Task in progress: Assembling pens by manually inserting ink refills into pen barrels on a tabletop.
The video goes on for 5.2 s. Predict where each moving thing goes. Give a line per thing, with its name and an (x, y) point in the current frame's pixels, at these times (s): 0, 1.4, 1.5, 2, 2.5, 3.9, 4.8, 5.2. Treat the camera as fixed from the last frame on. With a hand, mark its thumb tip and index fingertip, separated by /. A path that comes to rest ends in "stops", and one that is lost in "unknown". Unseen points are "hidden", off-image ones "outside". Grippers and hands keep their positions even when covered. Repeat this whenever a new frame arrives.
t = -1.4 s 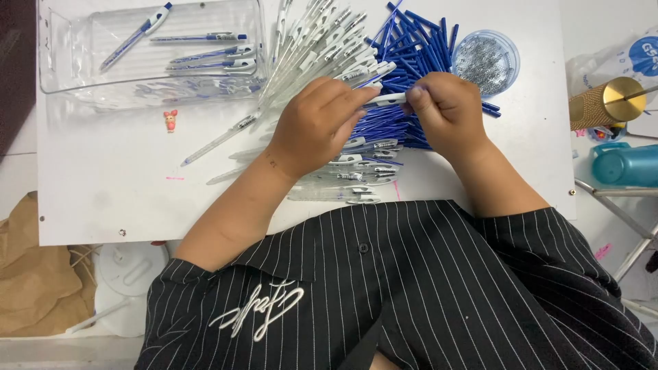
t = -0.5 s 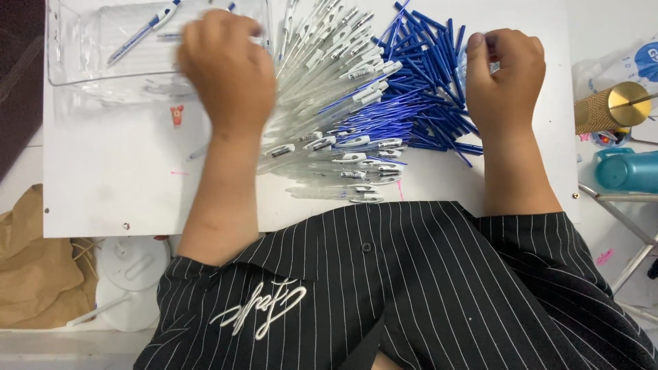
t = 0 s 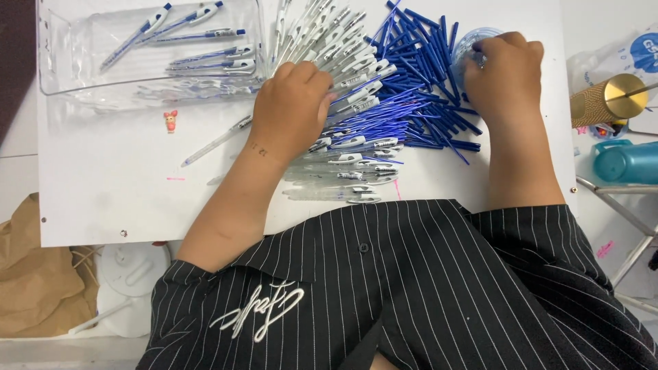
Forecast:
left hand: (331, 95)/(326, 92) (334, 88)/(336, 82) (336, 89)/(336, 82) (337, 91)/(337, 85) (348, 96)/(351, 93) (345, 92)/(349, 84) stops
right hand: (471, 59)/(475, 47) (489, 52)/(482, 44) (493, 60)/(483, 53) (474, 72)/(475, 68) (430, 71)/(427, 69) (468, 46)/(459, 46) (431, 74)/(433, 68) (438, 68)/(440, 61)

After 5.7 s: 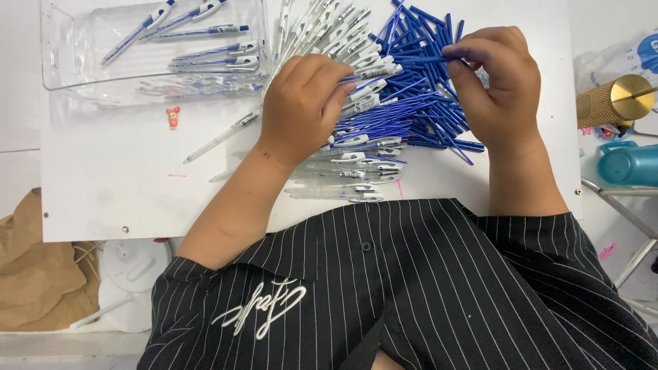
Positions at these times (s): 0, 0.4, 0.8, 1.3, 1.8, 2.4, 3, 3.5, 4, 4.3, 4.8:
clear pen with white clip: (345, 78) (343, 80) (345, 83) (351, 91) (356, 95) (359, 102) (195, 28) (211, 40) stops
blue plastic pen plunger: (427, 60) (416, 66) (408, 77) hidden hidden hidden hidden hidden hidden hidden hidden
left hand: (350, 80)/(351, 74) (349, 82)/(350, 74) (351, 87)/(352, 83) (360, 95)/(358, 91) (361, 99)/(360, 93) (368, 105)/(367, 100) (219, 36)/(213, 12) (330, 88)/(329, 80) (341, 93)/(329, 96) (334, 95)/(333, 93) (330, 97)/(333, 91)
right hand: (452, 59)/(447, 52) (444, 65)/(437, 59) (426, 77)/(420, 71) (404, 88)/(404, 74) (411, 90)/(418, 93) (419, 81)/(412, 113) (481, 31)/(473, 28) (489, 38)/(484, 31) (478, 55)/(488, 46) (482, 57)/(483, 54) (494, 55)/(496, 53)

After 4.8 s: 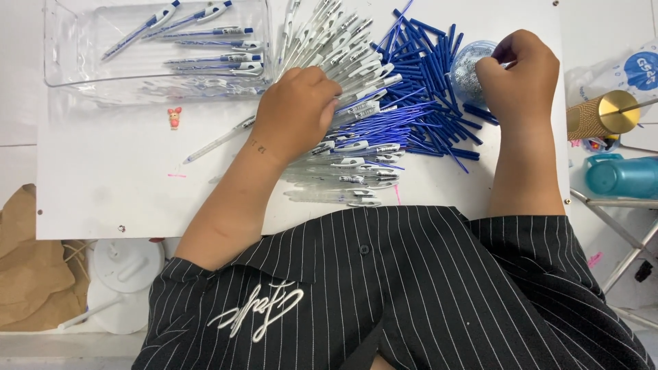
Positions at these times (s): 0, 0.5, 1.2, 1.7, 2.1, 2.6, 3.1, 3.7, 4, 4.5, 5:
clear pen with white clip: hidden hidden hidden (350, 88) (361, 75) (366, 71) (367, 70) (376, 77) (377, 81) (376, 86) (373, 71)
left hand: (333, 103)/(336, 97) (327, 104)/(337, 96) (325, 101)/(329, 107) (309, 100)/(334, 85) (324, 91)/(338, 82) (325, 93)/(343, 81) (328, 91)/(344, 83) (333, 96)/(354, 84) (335, 94)/(353, 85) (329, 102)/(359, 83) (322, 92)/(348, 76)
right hand: (492, 68)/(494, 66) (493, 70)/(496, 65) (472, 74)/(470, 70) (485, 63)/(476, 61) (473, 66)/(482, 66) (477, 67)/(479, 54) (461, 74)/(471, 73) (451, 67)/(436, 51) (453, 68)/(450, 65) (432, 79)/(426, 65) (429, 95)/(419, 86)

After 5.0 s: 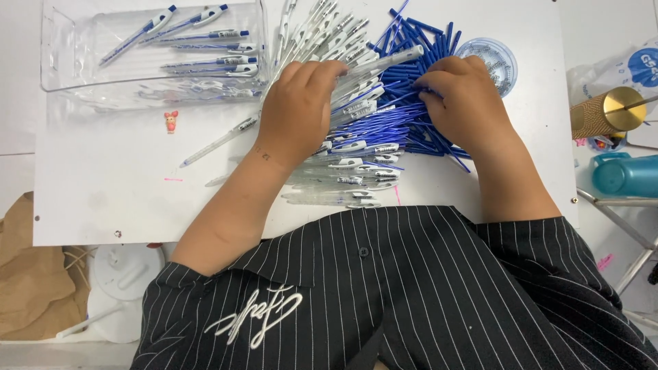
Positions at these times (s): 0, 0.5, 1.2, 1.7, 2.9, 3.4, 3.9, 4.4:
clear pen with white clip: (368, 68) (365, 65) (361, 60) (364, 60) (366, 69) (357, 89) (362, 94) (360, 86)
thin blue ink refill: hidden (451, 54) (467, 39) (362, 61) hidden hidden hidden hidden
blue plastic pen plunger: hidden hidden hidden hidden (438, 57) (416, 83) hidden hidden
left hand: (318, 91)/(343, 74) (310, 90)/(340, 68) (309, 85)/(334, 66) (326, 82)/(339, 69) (325, 86)/(342, 73) (334, 94)/(360, 81) (357, 99)/(366, 91) (353, 94)/(361, 84)
right hand: (427, 92)/(416, 84) (497, 42)/(486, 37) (533, 33)/(523, 29) (442, 71)/(456, 31) (465, 54)/(457, 56) (429, 79)/(421, 75) (423, 84)/(412, 79) (434, 77)/(428, 84)

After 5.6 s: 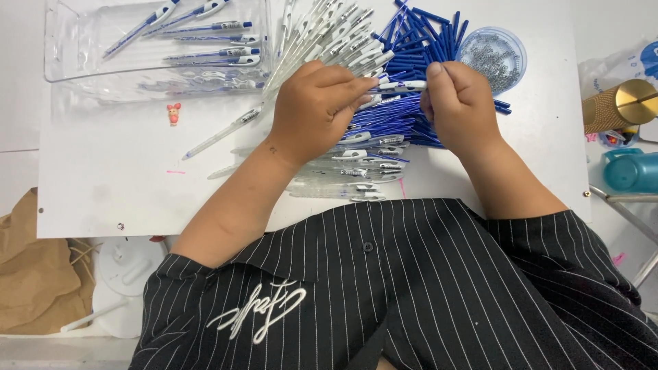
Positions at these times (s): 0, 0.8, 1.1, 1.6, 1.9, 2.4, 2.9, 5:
clear pen with white clip: (372, 87) (370, 84) (371, 84) (371, 85) (374, 89) (377, 95) (378, 92) (221, 32)
left hand: (365, 95)/(376, 86) (363, 96)/(369, 85) (360, 93)/(368, 81) (360, 95)/(370, 80) (367, 100)/(375, 92) (372, 101)/(377, 91) (370, 100)/(375, 92) (340, 90)/(336, 76)
right hand: (434, 69)/(433, 108) (436, 69)/(433, 95) (435, 75)/(429, 84) (439, 80)/(431, 78) (440, 73)/(432, 89) (434, 66)/(441, 111) (438, 58)/(442, 106) outside/(405, 365)

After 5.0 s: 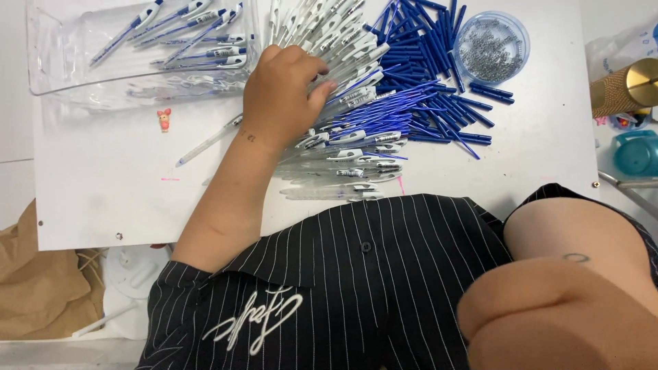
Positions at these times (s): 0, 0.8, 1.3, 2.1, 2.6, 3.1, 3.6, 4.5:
clear empty pen barrel: hidden hidden hidden (340, 63) (350, 55) (349, 56) (353, 53) (355, 58)
left hand: (332, 85)/(327, 70) (328, 78)/(325, 78) (328, 75)/(323, 73) (319, 63)/(318, 65) (319, 66)/(323, 59) (330, 65)/(334, 57) (333, 66)/(339, 54) (335, 68)/(341, 57)
right hand: outside outside (437, 255)/(422, 266) (473, 49)/(483, 28) (479, 34)/(478, 33) (492, 11)/(486, 21) (471, 22)/(476, 24) (486, 37)/(489, 36)

